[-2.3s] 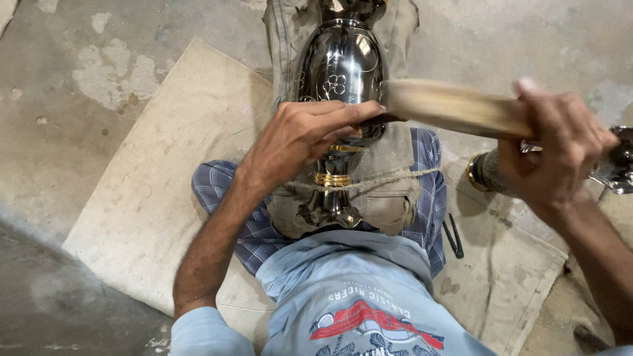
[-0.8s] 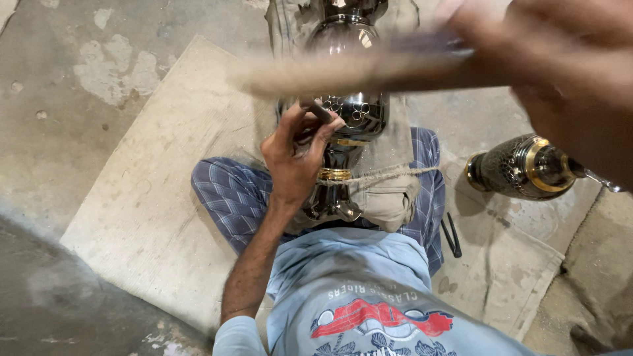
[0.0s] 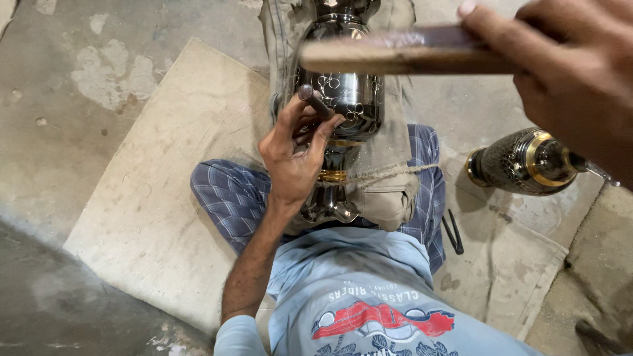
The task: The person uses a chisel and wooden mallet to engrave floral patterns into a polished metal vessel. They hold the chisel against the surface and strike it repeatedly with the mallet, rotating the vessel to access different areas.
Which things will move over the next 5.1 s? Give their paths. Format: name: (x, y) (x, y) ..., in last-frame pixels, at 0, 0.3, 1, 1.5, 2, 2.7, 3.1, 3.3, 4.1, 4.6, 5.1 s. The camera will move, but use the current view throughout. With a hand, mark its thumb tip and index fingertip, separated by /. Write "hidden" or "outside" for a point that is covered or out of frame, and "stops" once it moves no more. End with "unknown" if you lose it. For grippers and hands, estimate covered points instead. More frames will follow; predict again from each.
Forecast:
dark metal chisel: (318, 105) (324, 113) (336, 109) (345, 116) (323, 124) (321, 116) (330, 116) (336, 116) (356, 115) (262, 57) (355, 54)
flat wooden mallet: (440, 52) (421, 62) (431, 68) (448, 83) (444, 83) (439, 80) (429, 102) (428, 107) (490, 113) (495, 75) (442, 93)
left hand: (335, 118)/(312, 85) (335, 123)/(316, 102) (336, 121)/(331, 95) (341, 125)/(347, 102) (331, 130)/(320, 113) (333, 127)/(318, 110) (326, 135)/(309, 124) (322, 139)/(310, 130) (345, 131)/(351, 111) (288, 91)/(259, 47) (341, 95)/(349, 45)
right hand: (519, 64)/(478, 25) (517, 65)/(480, 20) (517, 72)/(485, 28) (533, 100)/(516, 39) (547, 96)/(529, 45) (537, 95)/(494, 38) (545, 85)/(502, 44) (522, 100)/(468, 64) (521, 124)/(523, 68) (501, 146)/(530, 87) (460, 141)/(468, 91)

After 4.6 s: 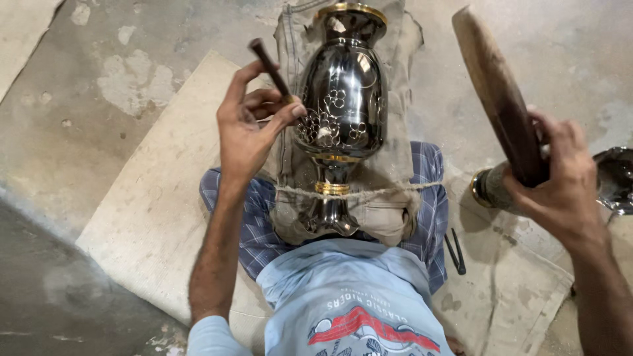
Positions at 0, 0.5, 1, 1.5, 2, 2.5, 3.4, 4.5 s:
dark metal chisel: (274, 73) (362, 74) (371, 81) (384, 95) (390, 111) (379, 117) (381, 129) (366, 78)
flat wooden mallet: (500, 99) (448, 113) (463, 83) (471, 95) (481, 114) (489, 140) (492, 147) (546, 40)
left hand: (297, 106)/(272, 64) (348, 112)/(357, 65) (353, 122)/(369, 70) (358, 125)/(384, 80) (359, 132)/(393, 97) (351, 132)/(386, 111) (354, 137)/(390, 115) (349, 116)/(360, 70)
right hand: (506, 168)/(535, 112) (464, 161)/(473, 113) (497, 138)/(503, 88) (513, 139)/(522, 91) (513, 149)/(523, 120) (512, 159)/(523, 131) (515, 152)/(524, 135) (523, 84)/(516, 30)

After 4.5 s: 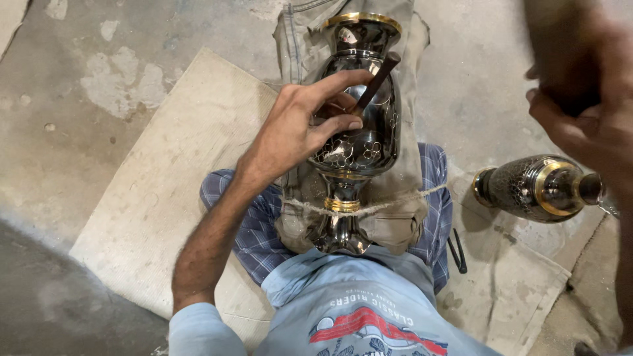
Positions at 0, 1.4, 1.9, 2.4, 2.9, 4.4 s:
dark metal chisel: (374, 85) (376, 129) (385, 148) (397, 175) (384, 143) (334, 128)
flat wooden mallet: (564, 49) (484, 92) (547, 165) (464, 189) (449, 154) (428, 93)
left hand: (356, 124)/(368, 77) (355, 147)/(375, 119) (357, 155)/(388, 136) (357, 156)/(399, 159) (359, 157)/(387, 133) (336, 142)/(332, 120)
right hand: (536, 93)/(533, 39) (492, 147)/(525, 104) (504, 175)/(529, 153) (475, 188)/(492, 170) (467, 195)/(475, 155) (544, 143)/(470, 100)

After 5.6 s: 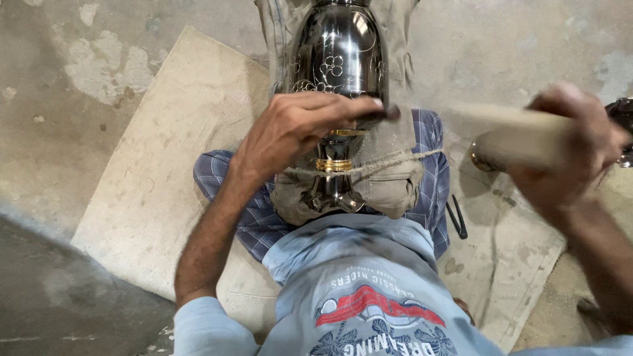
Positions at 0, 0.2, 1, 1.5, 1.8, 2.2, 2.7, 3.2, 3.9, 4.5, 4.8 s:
dark metal chisel: (374, 116) (374, 119) (378, 108) (379, 123) (315, 94) (277, 141) (283, 137) (277, 136) (349, 69) (365, 79) (364, 69)
flat wooden mallet: (519, 133) (473, 135) (462, 111) (531, 167) (484, 127) (345, 201) (345, 205) (342, 204) (458, 64) (451, 63) (476, 32)
left hand: (347, 124)/(371, 101) (337, 119)/(377, 101) (351, 125)/(378, 92) (349, 124)/(385, 106) (322, 112)/(320, 90) (302, 147)/(275, 125) (306, 137)/(281, 119) (298, 136)/(271, 120) (343, 94)/(347, 53) (350, 96)/(370, 63) (353, 93)/(367, 58)
right hand: (519, 112)/(522, 77) (514, 125)/(521, 109) (480, 149)/(496, 110) (523, 139)/(527, 120) (484, 154)/(500, 126) (377, 212)/(371, 186) (378, 201)/(368, 184) (373, 205)/(364, 183) (422, 146)/(430, 135) (520, 87)/(546, 47) (516, 74)/(530, 25)

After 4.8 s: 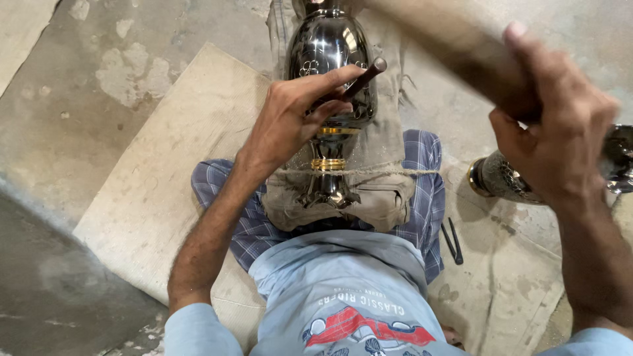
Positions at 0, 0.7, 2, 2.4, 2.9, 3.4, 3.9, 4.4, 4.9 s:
dark metal chisel: (359, 84) (363, 90) (327, 83) (342, 89) (373, 98) (385, 99) (389, 118) (378, 81) (366, 84)
flat wooden mallet: (465, 54) (445, 69) (438, 37) (407, 54) (450, 81) (448, 115) (453, 151) (450, 107) (454, 67)
left hand: (348, 106)/(361, 73) (346, 111)/(365, 79) (337, 107)/(323, 74) (341, 110)/(340, 77) (350, 119)/(374, 86) (356, 120)/(389, 89) (348, 125)/(393, 102) (350, 107)/(376, 67) (349, 107)/(367, 72)
right hand: (505, 96)/(513, 49) (490, 105)/(502, 63) (480, 60)/(467, 18) (489, 86)/(476, 35) (479, 123)/(497, 102) (445, 166)/(462, 136) (443, 167)/(458, 158) (462, 153)/(478, 118) (508, 103)/(517, 70)

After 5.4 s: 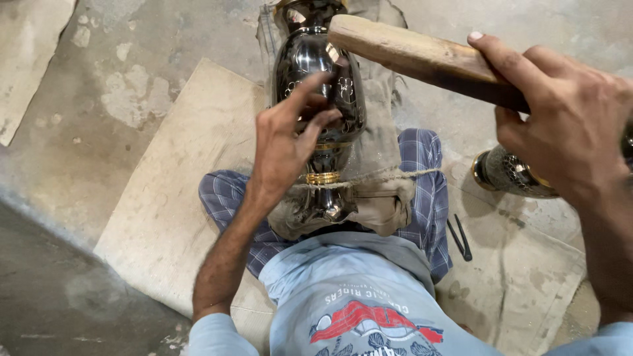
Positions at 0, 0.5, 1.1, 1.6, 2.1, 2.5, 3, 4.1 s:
dark metal chisel: (331, 84) (317, 95) (324, 103) (346, 95) (365, 99) (372, 107) (379, 112) (386, 133)
flat wooden mallet: (440, 63) (480, 31) (389, 35) (430, 46) (461, 97) (522, 76) (529, 97) (439, 152)
left hand: (331, 110)/(331, 79) (334, 118)/(311, 81) (333, 122)/(321, 89) (339, 121)/(340, 84) (345, 126)/(361, 88) (345, 131)/(370, 93) (349, 133)/(376, 98) (350, 134)/(386, 121)
right hand: (498, 96)/(478, 45) (498, 74)/(496, 13) (483, 78)/(455, 16) (484, 87)/(475, 38) (469, 114)/(478, 80) (475, 134)/(493, 102) (461, 148)/(476, 118) (426, 179)/(444, 174)

